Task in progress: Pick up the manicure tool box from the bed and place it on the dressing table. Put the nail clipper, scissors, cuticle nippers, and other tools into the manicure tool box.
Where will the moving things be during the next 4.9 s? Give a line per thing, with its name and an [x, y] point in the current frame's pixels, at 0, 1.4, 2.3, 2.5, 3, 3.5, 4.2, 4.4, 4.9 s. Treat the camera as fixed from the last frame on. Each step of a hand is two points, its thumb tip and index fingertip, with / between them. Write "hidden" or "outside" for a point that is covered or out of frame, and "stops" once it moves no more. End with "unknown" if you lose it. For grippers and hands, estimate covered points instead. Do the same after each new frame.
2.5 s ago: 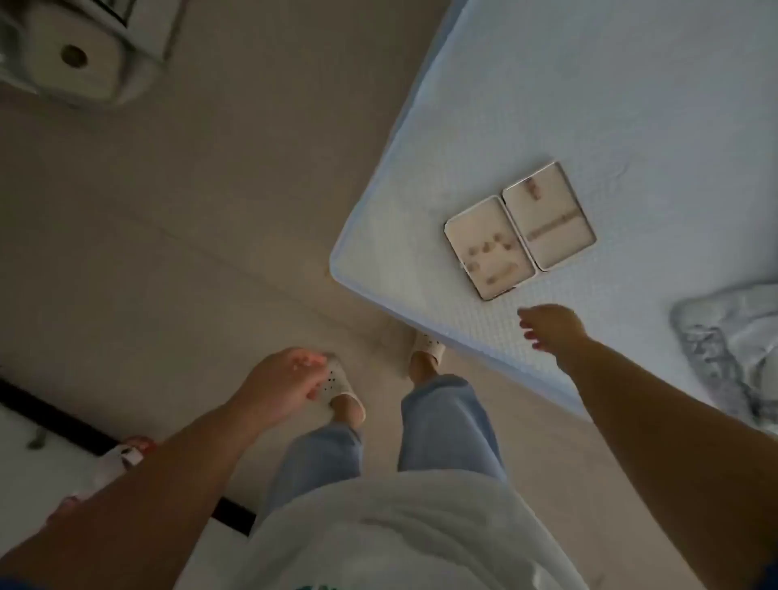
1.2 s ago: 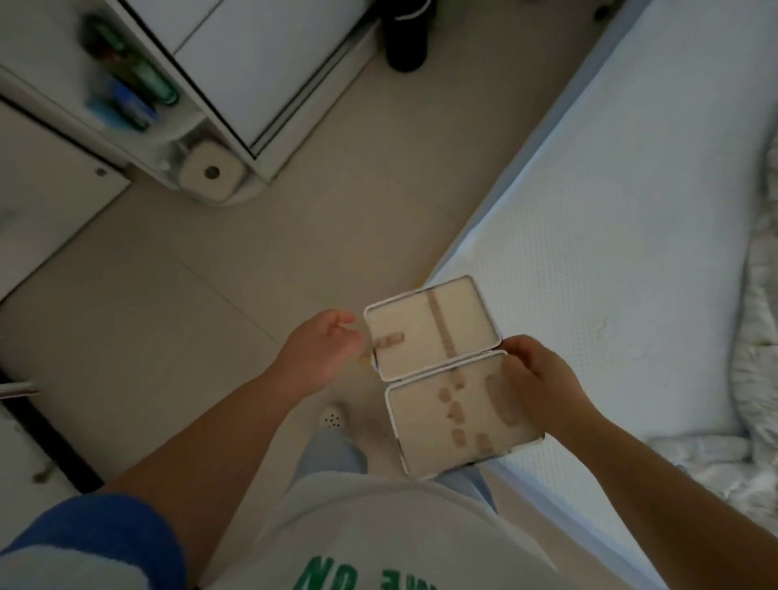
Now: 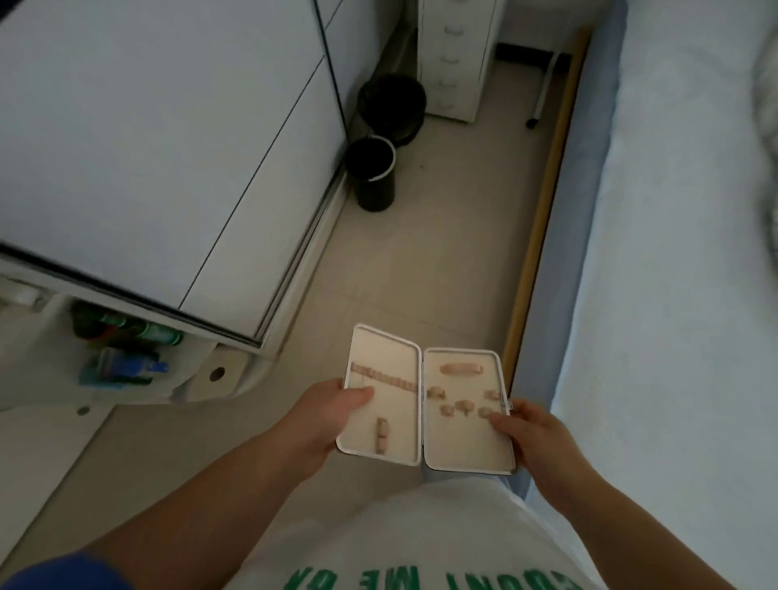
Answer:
pink hinged manicure case: [422, 405] outside outside outside outside outside outside outside outside
left hand: [371, 390]/[381, 387] outside outside outside [533, 17]/[530, 15] outside outside outside outside
right hand: [486, 414]/[485, 408] outside outside outside outside outside outside outside outside

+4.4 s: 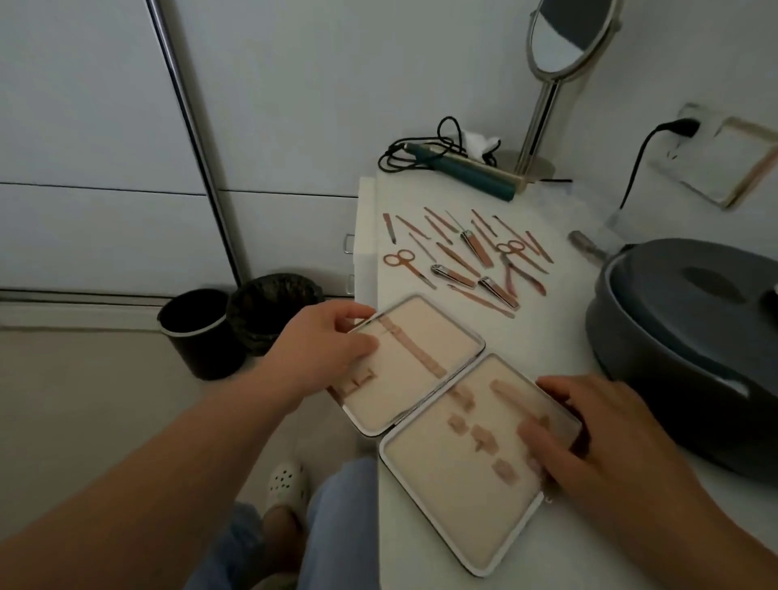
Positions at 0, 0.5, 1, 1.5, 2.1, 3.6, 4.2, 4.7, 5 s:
pink hinged manicure case: [434, 394] [437, 381] [439, 368] [441, 365] [447, 375] stops
pink cuticle nippers: [517, 274] [517, 274] [517, 274] [503, 268] [483, 260] [587, 448] [521, 439] [492, 432] [491, 432]
left hand: [375, 335]/[387, 314] [430, 355]/[428, 332] [426, 383]/[438, 344] [420, 374]/[433, 331] [422, 373]/[413, 294] [476, 501]/[465, 357] [460, 429]/[471, 419] [463, 429]/[473, 426] [461, 430]/[472, 426]
right hand: [516, 422]/[520, 377] [480, 461]/[458, 405] [474, 357]/[466, 340] [511, 254]/[516, 271] [496, 266]/[502, 286] [606, 489]/[595, 448] [550, 490]/[516, 445] [509, 473]/[483, 413] [540, 486]/[506, 425]

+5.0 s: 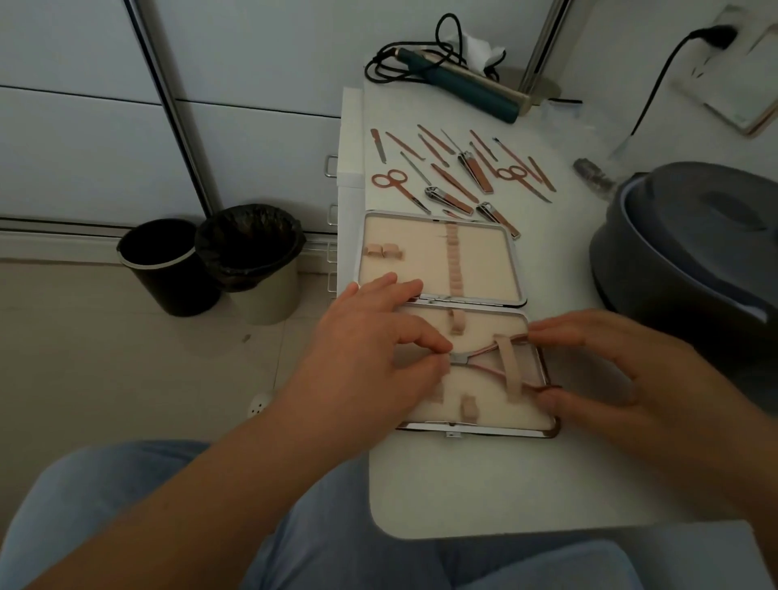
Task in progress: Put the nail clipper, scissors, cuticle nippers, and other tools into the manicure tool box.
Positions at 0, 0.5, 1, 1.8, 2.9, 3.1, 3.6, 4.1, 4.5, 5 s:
large pink nail clipper: [477, 173] [477, 173] [477, 173] [477, 173] [477, 173] [475, 169] [470, 146] [430, 313] [409, 315] [410, 325]
left hand: [459, 358]/[471, 353] [462, 356]/[473, 346] [461, 347]/[473, 336] [404, 317]/[425, 302] [405, 317]/[428, 313] [405, 317]/[427, 314] [403, 315]/[423, 311] [441, 310]/[444, 252] [407, 304]/[404, 292] [413, 322]/[413, 300]
right hand: [544, 412]/[509, 352] [518, 406]/[514, 404] [498, 382]/[486, 331] [503, 301]/[498, 279] [471, 173]/[472, 168] [484, 155]/[500, 177] [472, 150]/[494, 171] [456, 341]/[449, 338] [485, 298]/[468, 284] [482, 304]/[470, 303]

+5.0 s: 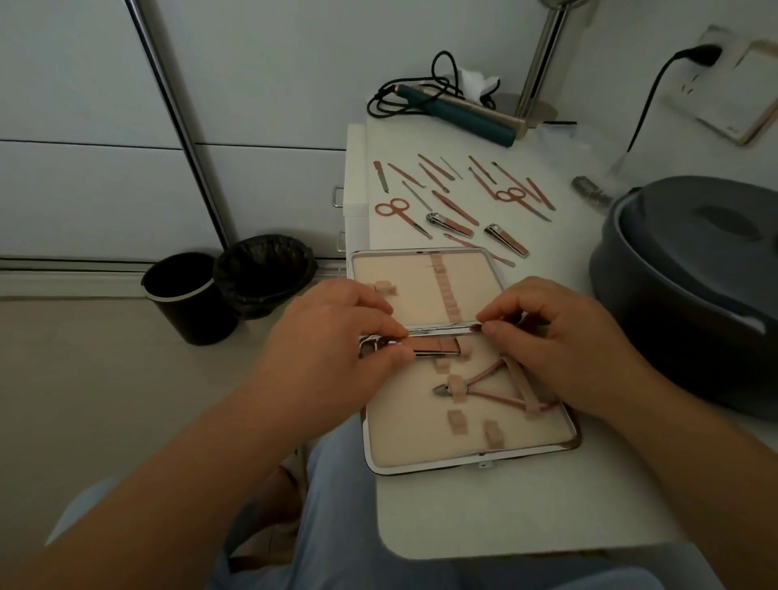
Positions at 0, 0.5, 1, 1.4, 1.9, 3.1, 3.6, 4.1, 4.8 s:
large pink nail clipper: [413, 347] [435, 344] [461, 344] [455, 337] stops
small pink scissors: [400, 214] [400, 214] [400, 214] [400, 214] [398, 213] [405, 337] [361, 353] [408, 368] [425, 363]
left hand: [415, 344]/[416, 322] [451, 345]/[449, 312] [431, 340]/[429, 326] [374, 328]/[390, 320] [372, 333]/[391, 324] [392, 338]/[401, 318] [353, 351]/[364, 354] [403, 361]/[408, 363] [413, 352]/[417, 332]
right hand: [482, 324]/[470, 323] [463, 354]/[460, 346] [472, 349]/[470, 345] [433, 253]/[438, 259] [440, 219]/[439, 234] [449, 341]/[440, 344] [474, 318]/[470, 331] [473, 325]/[468, 336] [469, 323]/[465, 334]

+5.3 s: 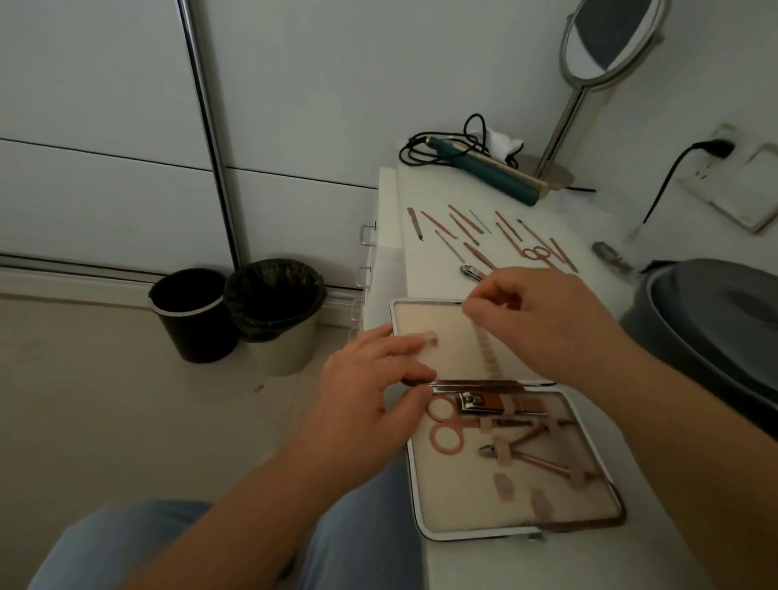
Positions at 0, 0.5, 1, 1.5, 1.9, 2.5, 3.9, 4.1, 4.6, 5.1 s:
small pink scissors: [543, 258] [543, 258] [543, 258] [547, 261] [526, 241] [469, 397] [433, 435] [451, 440] [461, 447] [467, 448]
left hand: [433, 388]/[445, 374] [435, 359]/[451, 353] [436, 360]/[448, 359] [435, 361]/[446, 357] [438, 357]/[451, 355] [472, 412]/[489, 397] [445, 428]/[439, 440] [464, 437]/[460, 431] [480, 455]/[478, 443] [477, 437]/[473, 425]
right hand: [459, 298]/[462, 311] [503, 263]/[495, 259] [548, 250]/[553, 257] [552, 257]/[561, 266] [525, 250]/[531, 272] [484, 406]/[482, 419] [504, 416]/[500, 426] [499, 416]/[500, 427] [493, 419]/[498, 430] [498, 412]/[500, 425]

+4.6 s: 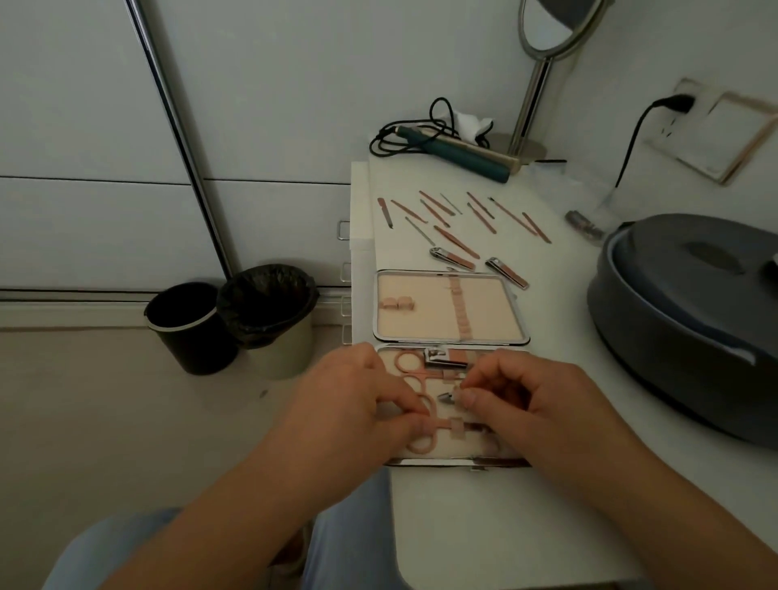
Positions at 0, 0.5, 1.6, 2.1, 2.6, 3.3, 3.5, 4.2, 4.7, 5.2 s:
small pink scissors: [438, 423] [442, 423] [454, 450] stops
pink tweezers: [457, 242] [457, 242] [451, 240] [421, 237] [545, 467] [548, 504] [526, 504] [516, 503] [511, 506] [502, 506]
left hand: [443, 426]/[439, 415] [434, 408]/[432, 398] [402, 369]/[415, 334] [400, 371]/[415, 336] [402, 396]/[415, 357] [457, 462]/[458, 397] [486, 502]/[493, 436] [483, 500]/[499, 488] [486, 509]/[498, 495] [428, 425]/[440, 389]
right hand: [454, 391]/[458, 400] [459, 384]/[460, 396] [456, 232]/[473, 235] [422, 238]/[428, 242] [552, 470]/[542, 480] [569, 506]/[536, 494] [544, 501]/[521, 503] [541, 502]/[528, 504] [530, 510]/[515, 509] [529, 508]/[502, 466]

